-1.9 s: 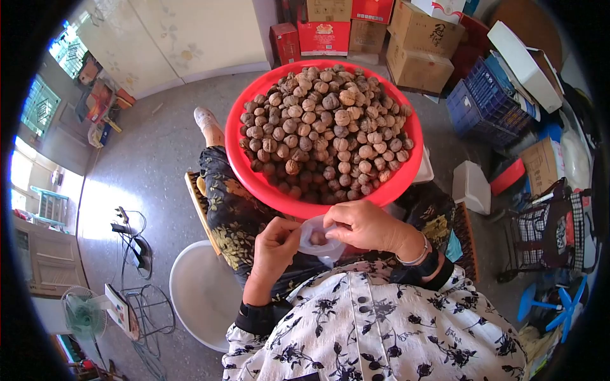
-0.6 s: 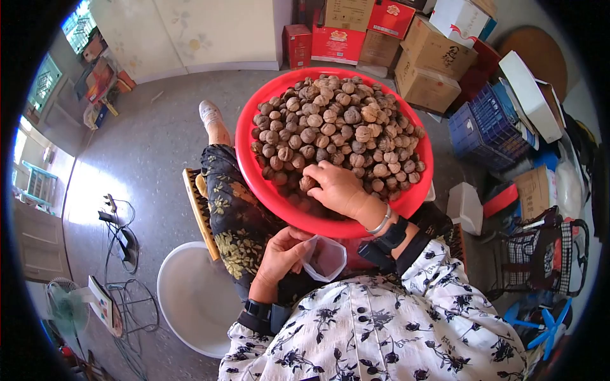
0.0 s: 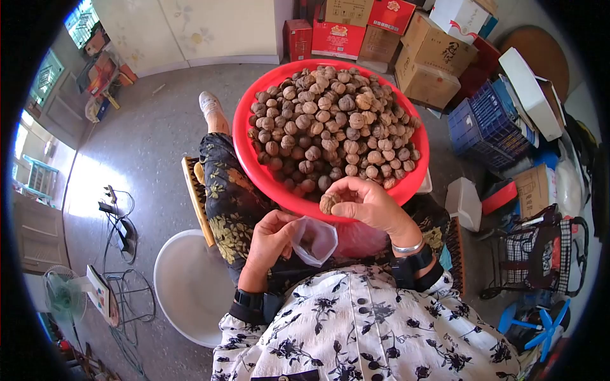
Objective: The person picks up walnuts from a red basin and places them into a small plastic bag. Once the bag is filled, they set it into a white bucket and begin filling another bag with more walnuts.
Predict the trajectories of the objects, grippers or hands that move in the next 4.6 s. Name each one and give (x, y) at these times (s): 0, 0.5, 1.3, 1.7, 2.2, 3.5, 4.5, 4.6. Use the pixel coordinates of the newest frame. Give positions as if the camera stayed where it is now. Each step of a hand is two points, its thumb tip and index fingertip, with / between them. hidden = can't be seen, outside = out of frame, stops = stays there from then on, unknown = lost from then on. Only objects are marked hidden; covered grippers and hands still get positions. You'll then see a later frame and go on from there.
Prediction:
brown walnut: (328, 203) (315, 240) hidden hidden hidden hidden hidden hidden
brown walnut: hidden hidden hidden hidden (325, 183) (322, 224) hidden hidden
right hand: (334, 208)/(329, 195) (329, 229)/(324, 210) (326, 196)/(325, 186) (330, 194)/(327, 189) (324, 184)/(320, 173) (332, 234)/(316, 214) (326, 182)/(323, 160) (321, 182)/(316, 153)

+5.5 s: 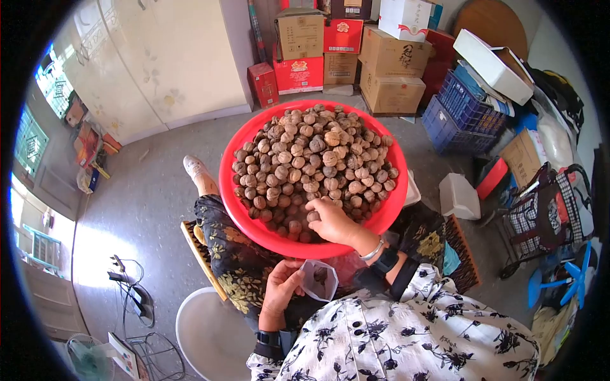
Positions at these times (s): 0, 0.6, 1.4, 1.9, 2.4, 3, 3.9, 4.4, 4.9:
brown walnut: hidden hidden hidden hidden hidden (298, 223) (313, 258) hidden hidden
right hand: (313, 216)/(309, 206) (312, 219)/(307, 216) (316, 237)/(310, 231) (310, 232)/(292, 214) (305, 235)/(296, 224) (303, 228)/(293, 216) (319, 264)/(306, 249) (320, 226)/(319, 221) (313, 233)/(305, 225)

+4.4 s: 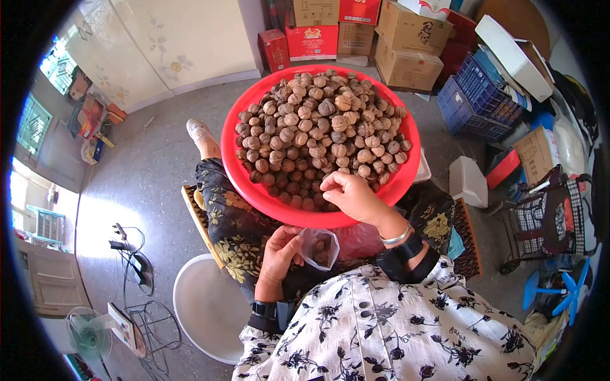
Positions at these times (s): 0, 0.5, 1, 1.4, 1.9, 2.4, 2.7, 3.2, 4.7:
brown walnut: hidden hidden hidden hidden (314, 194) (316, 200) (316, 220) hidden hidden
right hand: (326, 195)/(325, 189) (318, 202)/(310, 193) (317, 212)/(309, 204) (317, 211)/(310, 206) (314, 193)/(307, 190) (321, 209)/(310, 193) (323, 227)/(311, 213) (325, 241)/(312, 226) (328, 191)/(319, 175)

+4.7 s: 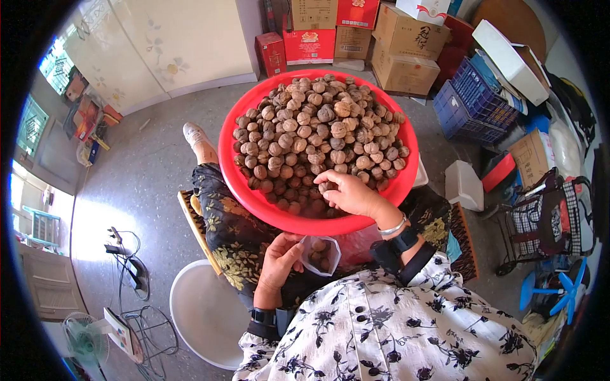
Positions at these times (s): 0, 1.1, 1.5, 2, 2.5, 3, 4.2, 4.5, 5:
brown walnut: (327, 188) (316, 229) hidden hidden hidden hidden hidden hidden hidden
right hand: (326, 197)/(318, 182) (323, 239)/(310, 224) (326, 198)/(323, 193) (330, 202)/(324, 191) (334, 200)/(329, 199) (325, 202)/(317, 190) (327, 201)/(321, 194) (323, 209)/(315, 200) (323, 215)/(315, 209)

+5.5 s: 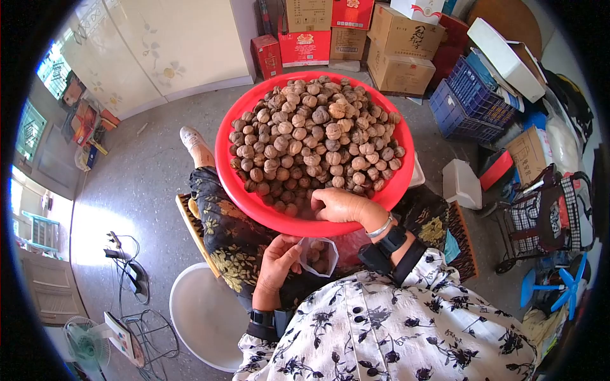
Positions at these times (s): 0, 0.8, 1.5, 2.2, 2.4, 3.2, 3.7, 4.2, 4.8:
brown walnut: hidden hidden hidden hidden hidden hidden (317, 219) (319, 246) (319, 246)
right hand: (318, 216)/(314, 210) (314, 209)/(310, 202) (322, 200)/(319, 194) (316, 217)/(311, 211) (317, 218)/(312, 211) (317, 212)/(317, 207) (317, 229)/(315, 225) (320, 207)/(313, 192) (320, 213)/(313, 203)

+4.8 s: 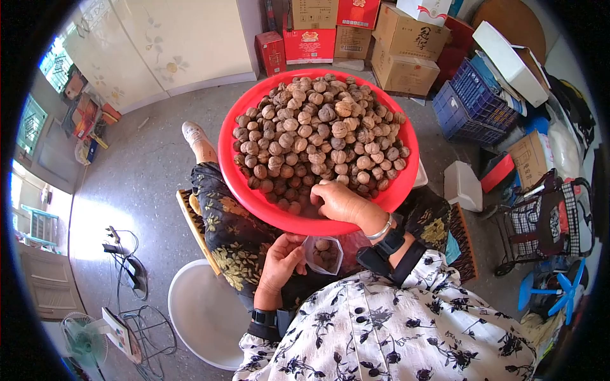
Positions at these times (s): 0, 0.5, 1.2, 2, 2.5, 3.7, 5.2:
right hand: (323, 211)/(316, 201) (324, 210)/(320, 199) (326, 237)/(320, 226) (337, 196)/(334, 192) (340, 204)/(331, 204) (309, 213)/(303, 205) (321, 218)/(317, 213)

